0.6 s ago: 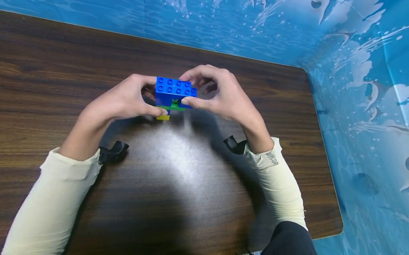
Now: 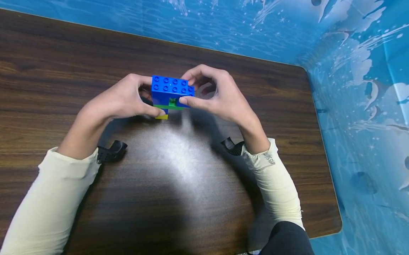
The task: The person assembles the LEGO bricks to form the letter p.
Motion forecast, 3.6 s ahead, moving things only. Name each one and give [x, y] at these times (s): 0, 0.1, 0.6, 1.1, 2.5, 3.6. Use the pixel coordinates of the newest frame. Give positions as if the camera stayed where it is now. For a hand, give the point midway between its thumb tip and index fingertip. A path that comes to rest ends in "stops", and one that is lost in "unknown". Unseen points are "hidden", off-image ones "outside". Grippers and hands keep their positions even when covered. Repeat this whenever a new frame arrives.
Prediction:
right hand: [178, 91] [178, 91] [179, 90] [179, 85] [187, 74] [186, 81]

